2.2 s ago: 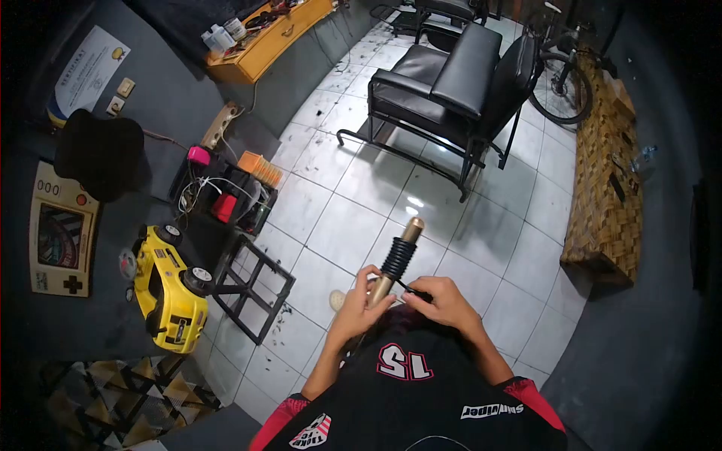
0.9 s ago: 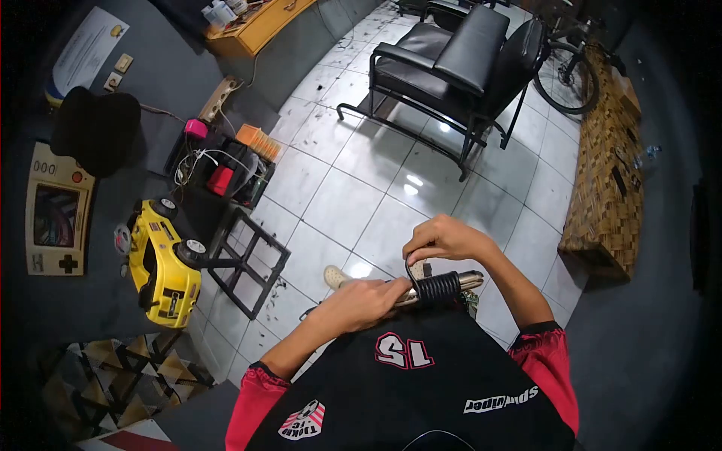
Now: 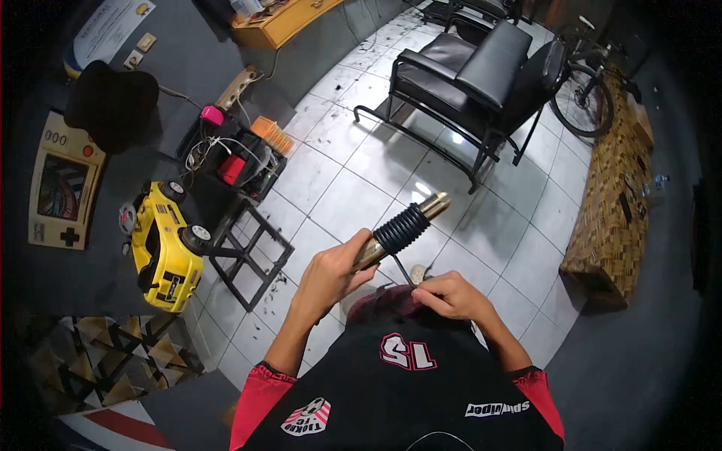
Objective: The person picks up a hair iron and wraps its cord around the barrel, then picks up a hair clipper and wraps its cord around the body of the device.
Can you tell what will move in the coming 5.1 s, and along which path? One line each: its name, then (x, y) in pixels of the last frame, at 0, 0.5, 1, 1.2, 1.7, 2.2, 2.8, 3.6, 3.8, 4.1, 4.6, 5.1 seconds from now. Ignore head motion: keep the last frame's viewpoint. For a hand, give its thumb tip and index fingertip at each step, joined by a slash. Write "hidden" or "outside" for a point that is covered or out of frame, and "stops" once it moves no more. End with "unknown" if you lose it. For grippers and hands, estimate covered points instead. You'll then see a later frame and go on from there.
gold hair iron with black cord: (380, 245) (411, 280) (395, 264) (389, 251) (412, 300) (384, 263) (309, 268) (246, 229) (241, 213) (227, 168) (205, 146) (188, 137)
left hand: (374, 272)/(368, 235) (396, 293)/(398, 276) (384, 289)/(381, 254) (379, 275)/(377, 245) (393, 316)/(402, 290) (380, 279)/(367, 252) (316, 288)/(297, 268) (201, 253)/(205, 250) (207, 245)/(211, 242) (198, 205)/(200, 205) (206, 148)/(207, 144) (188, 138)/(189, 136)
right hand: (417, 298)/(418, 301) (419, 270)/(423, 257) (409, 288)/(409, 286) (408, 300)/(412, 292) (419, 282)/(414, 274) (396, 269)/(387, 259) (309, 270)/(319, 279) (247, 211)/(250, 226) (242, 198)/(246, 213) (224, 163)/(231, 173) (205, 152)/(205, 150) (189, 143)/(190, 135)

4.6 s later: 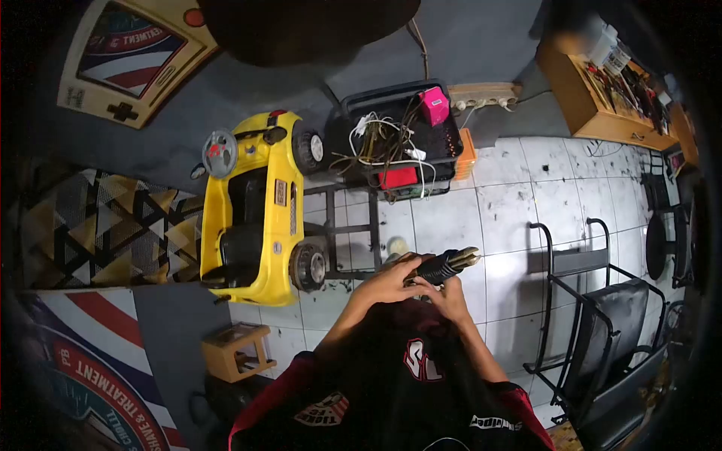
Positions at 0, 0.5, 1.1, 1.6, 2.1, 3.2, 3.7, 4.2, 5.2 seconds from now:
gold hair iron with black cord: (426, 271) (406, 183) (380, 152) (349, 134) (350, 135) (397, 114) (406, 115) stops
pink box: (434, 106) (434, 106) (434, 106) (434, 106) (434, 106) (434, 106) (439, 117) (444, 125) (441, 120)
left hand: (427, 291)/(429, 260) (403, 185)/(405, 167) (380, 151)/(378, 143) (357, 133)/(352, 125) (355, 132)/(350, 118) (397, 111)/(399, 99) (403, 116)/(408, 102) (406, 113)/(412, 99) (405, 109)/(406, 104)
right hand: (420, 287)/(420, 273) (400, 197)/(408, 173) (392, 161)/(392, 137) (381, 117)/(382, 115) (370, 125)/(382, 121) (394, 133)/(401, 122) (439, 116)/(446, 98) (450, 138)/(454, 130) (380, 133)/(383, 129)

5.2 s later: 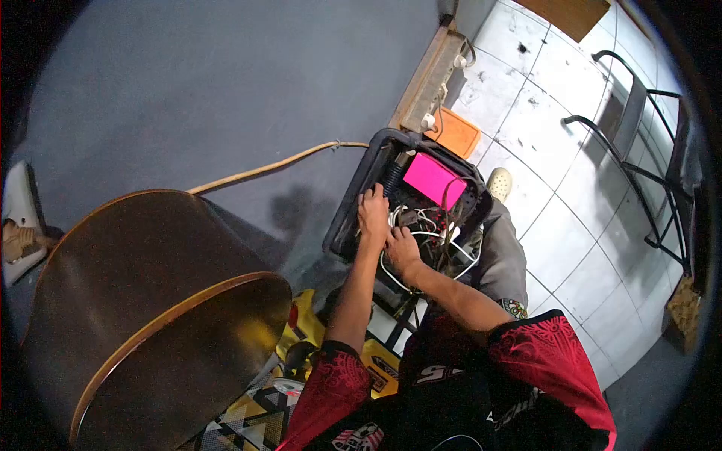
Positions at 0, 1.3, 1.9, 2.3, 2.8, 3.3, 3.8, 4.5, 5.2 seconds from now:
gold hair iron with black cord: (386, 189) (377, 203) stops
cream and black corded hair clipper: (408, 219) (414, 223) (417, 224) (417, 225) (416, 224) (417, 225) (410, 230) (470, 233) (477, 244)
long thick white cable: (426, 239) (426, 239) (426, 239) (426, 239) (426, 239) (426, 239) (426, 248) (451, 234) (434, 235)
small shiny gold trimmer: hidden (395, 246) (380, 256) (379, 255) (376, 257) (372, 261) (378, 290) stops
left hand: (384, 198)/(378, 192) (404, 254)/(392, 251) (387, 252)/(374, 255) (383, 255)/(369, 256) (389, 259)/(364, 253) (388, 265)/(369, 250) (414, 271)/(410, 261) (424, 310)/(422, 304) (320, 401)/(322, 393)
right hand: (390, 252)/(386, 239) (412, 246)/(425, 209) (412, 245)/(429, 206) (413, 246)/(428, 206) (413, 247)/(428, 205) (413, 246)/(428, 205) (406, 232)/(421, 204) (459, 233)/(454, 218) (470, 252)/(460, 221)

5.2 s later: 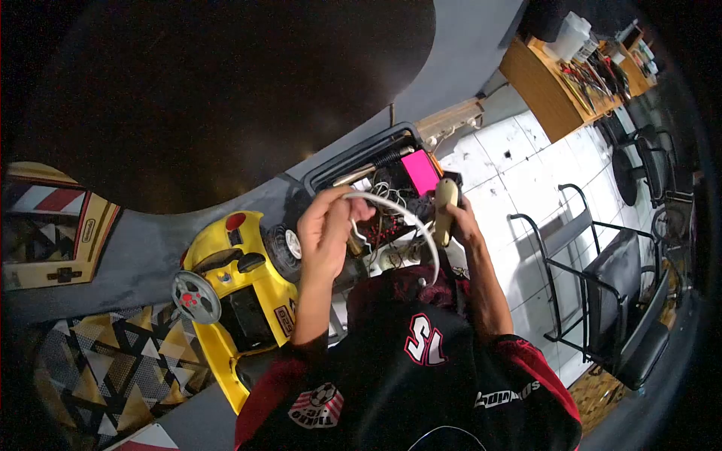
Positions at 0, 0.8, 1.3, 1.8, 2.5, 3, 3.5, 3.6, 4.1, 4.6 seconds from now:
cream and black corded hair clipper: (446, 209) (413, 237) (436, 227) (415, 241) (498, 181) (465, 148) (437, 188) (433, 200) (423, 231) (429, 234)
long thick white cable: (400, 211) (421, 208) (419, 189) (395, 157) (372, 199) (356, 144) (370, 171) (379, 173) stops
left hand: (342, 202)/(354, 191) (372, 246)/(375, 224) (372, 237)/(379, 221) (341, 172)/(344, 156) (279, 227)/(278, 221) (316, 198)/(317, 199) (322, 181)/(316, 180) (332, 186)/(321, 181) (394, 238)/(386, 230) (386, 239)/(389, 241)
right hand: (443, 207)/(441, 189) (417, 250)/(396, 220) (440, 240)/(420, 211) (419, 258)/(394, 219) (511, 178)/(498, 151) (466, 142)/(464, 130) (431, 181)/(430, 175) (429, 189)/(428, 187) (418, 226)/(417, 221) (425, 232)/(419, 225)

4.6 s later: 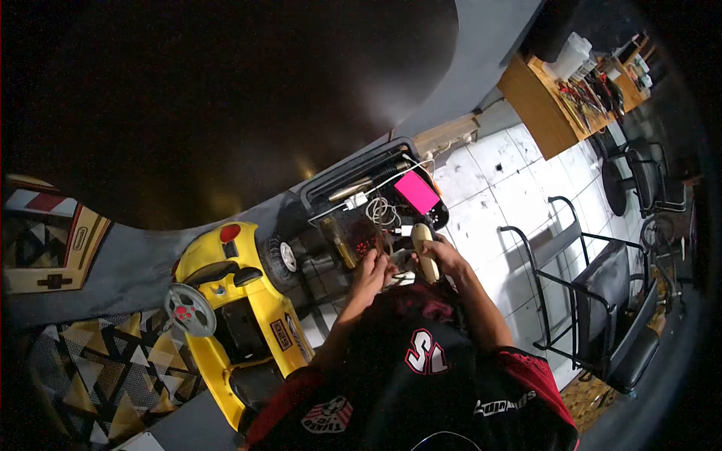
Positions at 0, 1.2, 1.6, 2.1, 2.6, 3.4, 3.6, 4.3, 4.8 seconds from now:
cream and black corded hair clipper: (425, 250) (575, 340) (528, 386) outside outside outside outside outside outside
left hand: (384, 255)/(387, 258) (551, 383)/(548, 338) (531, 393)/(526, 384) outside outside outside outside outside outside
right hand: (422, 249)/(416, 241) (573, 351)/(564, 332) (548, 385)/(536, 373) (505, 416)/(504, 413) outside outside outside outside outside

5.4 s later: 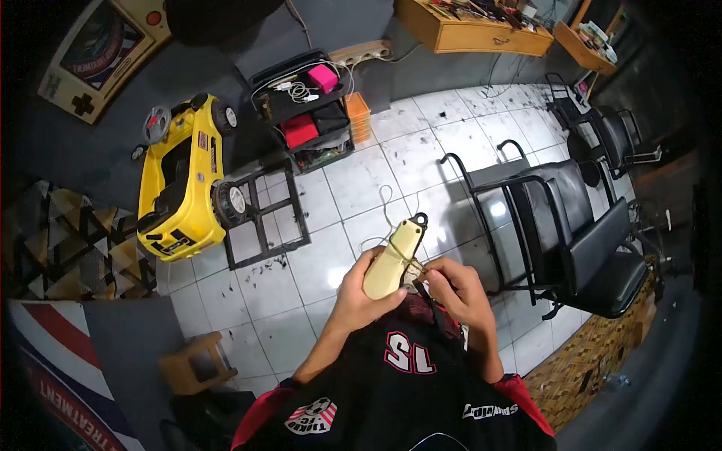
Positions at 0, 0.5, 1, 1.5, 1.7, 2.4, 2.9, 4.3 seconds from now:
cream and black corded hair clipper: (394, 259) (363, 247) (358, 246) (371, 256) (376, 255) (390, 289) (366, 255) (377, 251)
left hand: (403, 293)/(389, 250) (375, 275)/(356, 238) (370, 272)/(352, 240) (370, 264)/(371, 246) (380, 275)/(373, 245) (399, 302)/(388, 270) (372, 280)/(357, 244) (376, 258)/(375, 240)
right hand: (430, 276)/(424, 280) (442, 279)/(445, 277) (406, 313)/(413, 308) (396, 310)/(406, 304) (398, 325)/(407, 318) (408, 255)/(420, 256) (422, 264)/(418, 272) (417, 269)/(412, 270)

